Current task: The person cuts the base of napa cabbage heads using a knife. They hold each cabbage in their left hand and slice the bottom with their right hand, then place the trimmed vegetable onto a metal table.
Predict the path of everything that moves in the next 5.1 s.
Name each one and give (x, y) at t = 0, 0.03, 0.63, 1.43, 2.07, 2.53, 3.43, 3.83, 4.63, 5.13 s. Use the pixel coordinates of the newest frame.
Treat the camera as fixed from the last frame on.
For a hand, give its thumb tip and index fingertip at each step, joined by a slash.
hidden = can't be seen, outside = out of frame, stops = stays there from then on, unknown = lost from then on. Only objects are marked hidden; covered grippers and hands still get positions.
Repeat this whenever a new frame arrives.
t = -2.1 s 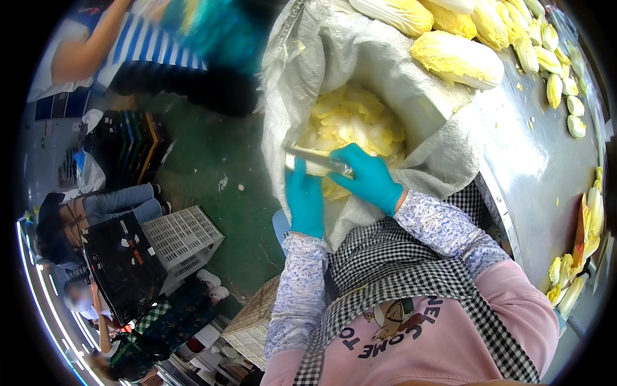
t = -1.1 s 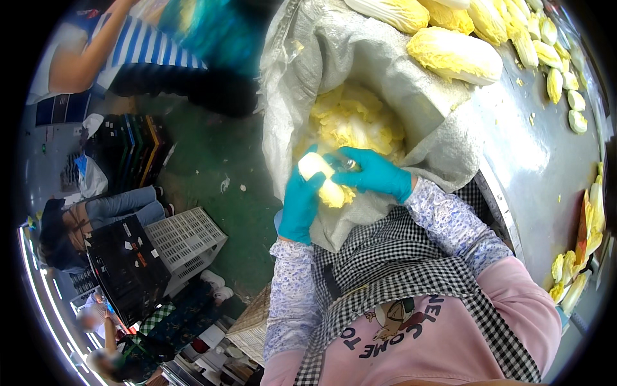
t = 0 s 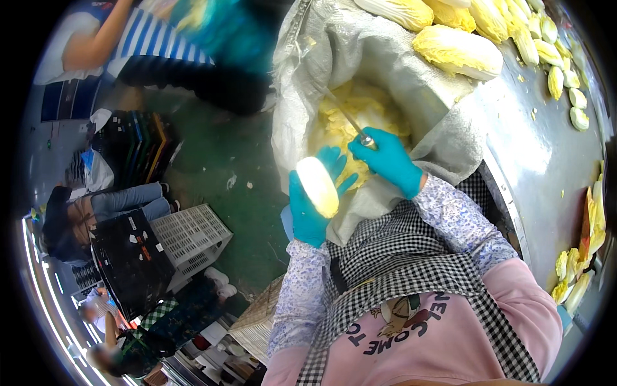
kitchen knife: (353, 124) (353, 125) (371, 150) (375, 166) (521, 115) (496, 61) (367, 184) (336, 210) (343, 208) (347, 209)
small napa cabbage heart: (317, 186) (317, 186) (320, 195) (317, 185) (488, 94) hidden hidden hidden hidden hidden
large napa cabbage head: (457, 52) (457, 52) (457, 52) (457, 52) (457, 52) (456, 52) (343, 202) (332, 199) (338, 200) (340, 207)
left hand: (290, 173)/(327, 151) (287, 173)/(327, 150) (337, 204)/(328, 162) (294, 172)/(321, 145) (412, 172)/(414, 129) (399, 157)/(400, 134) (359, 214)/(337, 183) (347, 222)/(327, 189) (351, 223)/(332, 188) (353, 230)/(335, 196)
right hand: (353, 151)/(353, 144) (351, 157)/(350, 152) (369, 174)/(371, 175) (363, 199)/(357, 189) (512, 111)/(485, 103) (482, 79)/(479, 31) (397, 204)/(391, 181) (373, 214)/(373, 199) stops

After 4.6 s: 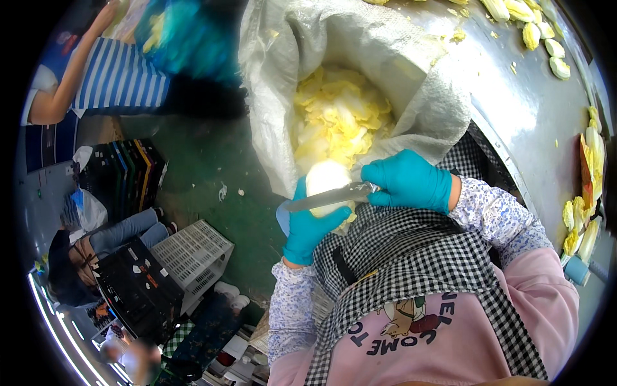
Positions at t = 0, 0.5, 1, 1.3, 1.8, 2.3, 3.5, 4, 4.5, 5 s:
kitchen knife: (335, 196) (340, 197) (373, 133) (334, 139) (337, 127) (339, 91) (344, 107) (348, 109) (351, 79) (342, 91)
large napa cabbage head: (329, 189) (333, 196) (332, 192) (320, 181) (316, 155) (294, 163) (318, 142) (301, 146) (335, 133) (326, 132)
left hand: (347, 210)/(320, 177) (350, 217)/(325, 185) (349, 222)/(317, 172) (289, 177)/(314, 160) (311, 166)/(308, 148) (273, 177)/(289, 153) (301, 144)/(305, 128) (284, 152)/(297, 135) (305, 145)/(304, 135) (339, 151)/(319, 129)
right hand: (370, 199)/(365, 182) (373, 197)/(367, 182) (381, 158)/(381, 156) (341, 171)/(326, 138) (325, 156)/(319, 127) (340, 122)/(339, 95) (332, 135)/(324, 110) (341, 119)/(339, 101) (337, 123)/(330, 110) (330, 125)/(331, 106)

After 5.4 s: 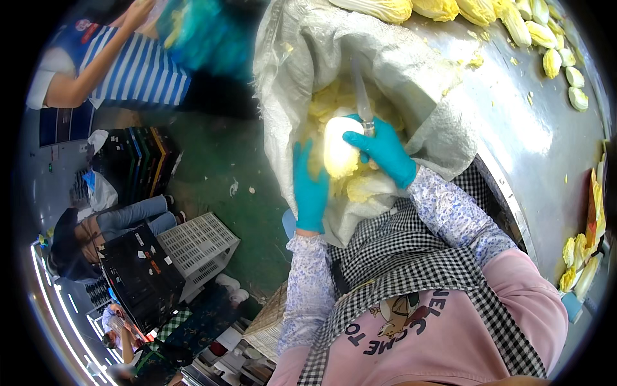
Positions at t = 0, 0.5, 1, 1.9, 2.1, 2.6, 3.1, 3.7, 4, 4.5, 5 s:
kitchen knife: (362, 101) (348, 119) (344, 121) (354, 112) (342, 124) (336, 132) (329, 138) (328, 148) (333, 159) (332, 135) (353, 113)
large napa cabbage head: (342, 147) (334, 158) (332, 160) (309, 169) (315, 172) (326, 170) (319, 175) (329, 176) (326, 174) (327, 178) (303, 166)
left hand: (324, 164)/(309, 143) (317, 157)/(311, 144) (318, 162)/(317, 139) (285, 175)/(302, 153) (296, 177)/(308, 159) (309, 168)/(314, 151) (294, 175)/(314, 156) (314, 174)/(327, 159) (333, 170)/(318, 153) (311, 174)/(318, 156) (295, 165)/(293, 150)
right hand: (346, 138)/(344, 125) (336, 164)/(338, 136) (341, 169)/(335, 140) (356, 135)/(355, 108) (345, 151)/(338, 128) (343, 170)/(339, 145) (338, 172)/(333, 134) (341, 179)/(328, 142) (338, 179)/(325, 144) (346, 172)/(332, 143) (356, 136)/(354, 111)

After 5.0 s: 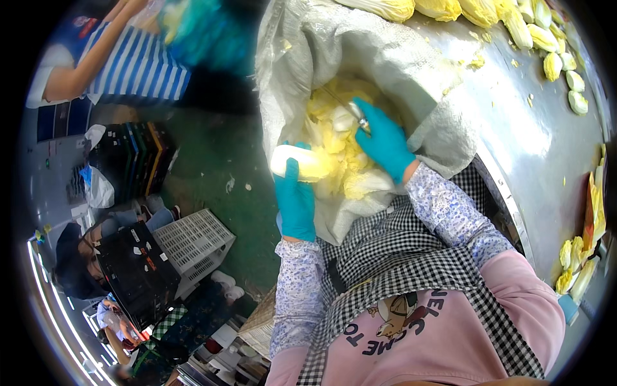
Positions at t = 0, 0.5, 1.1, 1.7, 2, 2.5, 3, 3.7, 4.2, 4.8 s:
kitchen knife: (351, 111) (335, 127) (325, 141) (333, 145) (344, 116) (330, 156) (335, 171) (351, 110) (349, 128) (365, 156)
large napa cabbage head: (300, 163) (302, 160) (320, 172) (326, 168) (313, 174) (315, 176) (320, 176) (296, 181) (304, 179) (299, 205)
left hand: (292, 162)/(290, 147) (289, 164)/(282, 145) (305, 167)/(312, 146) (319, 163)/(306, 144) (292, 170)/(309, 144) (328, 190)/(308, 148) (342, 190)/(313, 148) (276, 177)/(296, 151) (277, 171)/(300, 151) (270, 195)/(299, 160)
right hand: (354, 133)/(353, 108) (334, 159)/(336, 145) (334, 176)/(331, 156) (339, 164)/(340, 149) (348, 140)/(351, 125) (334, 187)/(325, 157) (335, 192)/(323, 159) (350, 143)/(351, 128) (346, 161)/(350, 169) (351, 194)/(352, 193)

